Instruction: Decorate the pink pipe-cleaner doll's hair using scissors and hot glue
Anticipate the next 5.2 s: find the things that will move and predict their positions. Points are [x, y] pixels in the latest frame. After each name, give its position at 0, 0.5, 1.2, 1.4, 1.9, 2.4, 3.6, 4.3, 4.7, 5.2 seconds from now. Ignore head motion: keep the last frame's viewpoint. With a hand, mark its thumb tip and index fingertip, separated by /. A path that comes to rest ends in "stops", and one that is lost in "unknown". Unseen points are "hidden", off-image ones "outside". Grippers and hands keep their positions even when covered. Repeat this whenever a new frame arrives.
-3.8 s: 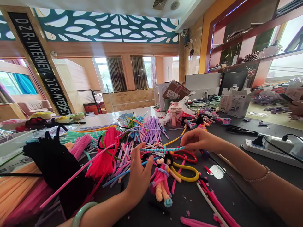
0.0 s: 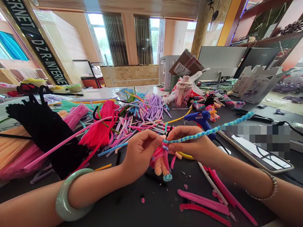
blue and white twisted pipe cleaner: [208, 132] [190, 118] [172, 108] [194, 119] [191, 119] [192, 118] [147, 115] [160, 114] [155, 107] [137, 114]
left hand: [161, 138]/[161, 144] [164, 143]/[163, 152] [166, 145]/[167, 153] [161, 139]/[163, 142] [161, 140]/[162, 145] [162, 141]/[163, 144] [168, 144]/[164, 154] [167, 146]/[164, 148] [170, 145]/[162, 146] [167, 146]/[164, 149]
right hand: [166, 151]/[167, 142] [170, 148]/[171, 146] [168, 150]/[177, 146] [171, 141]/[171, 141] [173, 147]/[167, 141] [166, 147]/[166, 145] [164, 147]/[170, 148] [168, 137]/[170, 144] [165, 150]/[167, 142] [163, 144]/[164, 145]

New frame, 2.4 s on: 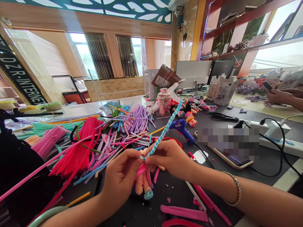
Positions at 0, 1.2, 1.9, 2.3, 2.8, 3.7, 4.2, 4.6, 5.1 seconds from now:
blue and white twisted pipe cleaner: [165, 131] [124, 134] [136, 131] [130, 126] [113, 134] [153, 125] [110, 131] [107, 137] [112, 136]
left hand: [140, 158]/[142, 161] [146, 160]/[143, 171] [145, 163]/[142, 165] [146, 161]/[141, 163] [145, 163]/[143, 165] [145, 161]/[146, 155] [143, 155]/[141, 159] [141, 157]/[140, 160] [140, 158]/[140, 160]
right hand: [140, 165]/[144, 162] [139, 166]/[148, 164] [141, 155]/[147, 160] [140, 168]/[144, 159] [141, 161]/[142, 162] [147, 161]/[148, 168] [148, 161]/[140, 158] [146, 162]/[145, 161] [148, 163]/[149, 167]

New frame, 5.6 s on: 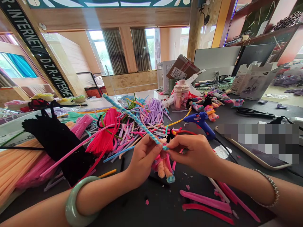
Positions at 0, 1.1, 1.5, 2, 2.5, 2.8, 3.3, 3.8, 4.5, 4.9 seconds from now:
blue and white twisted pipe cleaner: [136, 119] [145, 114] [158, 112] [136, 112] [150, 107] [202, 110] [209, 134] [210, 135] [206, 136] [205, 135]
left hand: [165, 144]/[163, 146] [166, 145]/[160, 147] [169, 148]/[163, 149] [170, 148]/[165, 151] [171, 151]/[166, 154] [169, 148]/[167, 154] [166, 145]/[165, 150] [167, 147]/[164, 154] stops
right hand: [170, 151]/[172, 156] [169, 151]/[172, 157] [170, 148]/[172, 156] [167, 149]/[168, 154] [172, 145]/[157, 149] [174, 143]/[161, 143] [169, 150]/[164, 146] [169, 150]/[168, 151] [169, 153]/[175, 160] [171, 154]/[175, 162]

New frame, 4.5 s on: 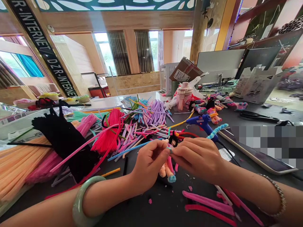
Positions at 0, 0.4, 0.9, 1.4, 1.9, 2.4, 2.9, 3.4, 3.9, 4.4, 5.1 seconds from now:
blue and white twisted pipe cleaner: [209, 137] [209, 137] [211, 133] [214, 127] [163, 110] [162, 105] [167, 103] [144, 99] [146, 99] [148, 101] [150, 121]
pink pipe-cleaner doll: [168, 165] [168, 165] [168, 165] [168, 165] [168, 165] [168, 165] [166, 162] [182, 173] stops
scissors with red and yellow handles: [180, 137] [180, 137] [180, 137] [180, 137] [180, 137] [181, 148] [182, 134] [175, 139] [173, 140] [172, 141] [173, 138]
left hand: [171, 148]/[168, 154] [171, 149]/[167, 153] [171, 152]/[170, 157] [166, 149]/[166, 156] [156, 135]/[155, 139] [157, 134]/[154, 139] [158, 135]/[156, 141] [150, 132]/[146, 136] [151, 131]/[147, 135] [153, 131]/[149, 137] [153, 132]/[149, 137]
right hand: [173, 154]/[178, 160] [174, 155]/[178, 162] [177, 153]/[176, 158] [177, 148]/[173, 145] [189, 152]/[193, 148] [193, 154]/[192, 151] [189, 139]/[187, 133] [174, 153]/[175, 136] [173, 158]/[174, 143] [171, 154]/[172, 148] [174, 145]/[181, 144]

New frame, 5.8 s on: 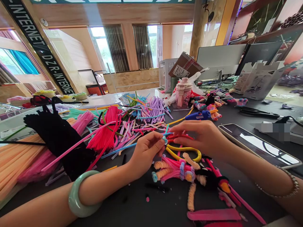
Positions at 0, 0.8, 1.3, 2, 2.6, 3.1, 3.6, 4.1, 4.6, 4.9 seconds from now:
small blue pipe-cleaner coil: [164, 139] [169, 144] [169, 144] [169, 143] [167, 138] [167, 140] [167, 141] [166, 140] [162, 137] [162, 136]
left hand: [168, 139]/[164, 143] [174, 146]/[170, 148] [172, 145]/[169, 150] [173, 144]/[169, 150] [170, 141]/[168, 141] [169, 143]/[170, 139] [166, 141]/[166, 143] [165, 139]/[165, 141] [162, 136]/[160, 137] [161, 136]/[159, 137]
right hand: [173, 139]/[168, 134] [172, 146]/[171, 148] [172, 146]/[176, 153] [173, 147]/[178, 157] [169, 143]/[168, 141] [171, 141]/[169, 142] [170, 141]/[169, 144] [170, 141]/[170, 144] [193, 123]/[219, 134] [202, 133]/[217, 130]

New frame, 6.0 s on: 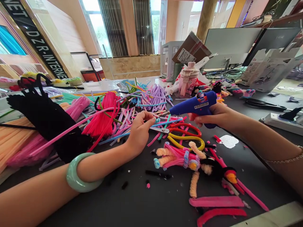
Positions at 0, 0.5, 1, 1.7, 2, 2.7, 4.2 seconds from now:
right hand: [193, 118]/[191, 121] [190, 124]/[188, 124] [190, 125]/[190, 125] [191, 126]/[191, 126] [191, 126]/[191, 126] [192, 125]/[197, 127] unknown

